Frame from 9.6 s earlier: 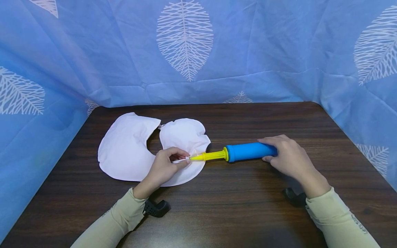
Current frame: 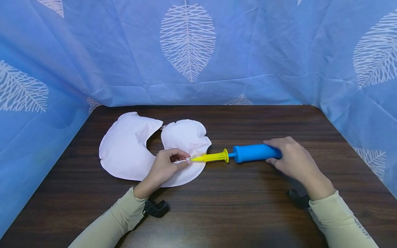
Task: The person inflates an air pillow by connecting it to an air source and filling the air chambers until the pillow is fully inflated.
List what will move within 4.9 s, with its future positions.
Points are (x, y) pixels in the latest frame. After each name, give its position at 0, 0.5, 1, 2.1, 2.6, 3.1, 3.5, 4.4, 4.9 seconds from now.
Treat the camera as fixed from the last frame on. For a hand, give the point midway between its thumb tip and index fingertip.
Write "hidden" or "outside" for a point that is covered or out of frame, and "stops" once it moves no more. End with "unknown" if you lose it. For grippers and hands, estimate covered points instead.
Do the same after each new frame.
blue and yellow hand pump: (241, 154) (235, 156) (236, 155) (264, 150) (264, 150) (254, 152) (236, 156) (246, 154) (266, 151)
right hand: (270, 151) (262, 153) (265, 152) (297, 145) (297, 145) (284, 148) (266, 153) (276, 151) (299, 147)

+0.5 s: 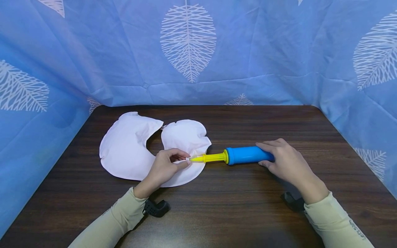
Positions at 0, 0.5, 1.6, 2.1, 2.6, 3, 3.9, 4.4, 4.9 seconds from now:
blue and yellow hand pump: (236, 156) (236, 156) (264, 150) (264, 150) (254, 152) (237, 156) (247, 154) (266, 151) (256, 152)
right hand: (262, 153) (265, 152) (297, 145) (297, 145) (284, 149) (266, 153) (276, 151) (300, 147) (287, 148)

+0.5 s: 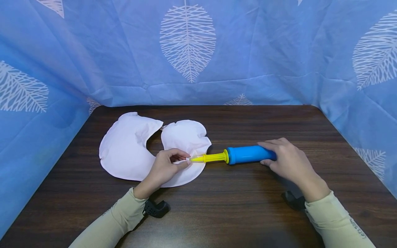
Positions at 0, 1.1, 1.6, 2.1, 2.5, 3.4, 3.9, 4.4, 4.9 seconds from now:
blue and yellow hand pump: (236, 156) (264, 150) (264, 150) (254, 152) (236, 156) (246, 154) (266, 151) (255, 152) (233, 156)
right hand: (265, 152) (297, 145) (297, 145) (284, 149) (266, 153) (276, 151) (299, 147) (287, 148) (261, 153)

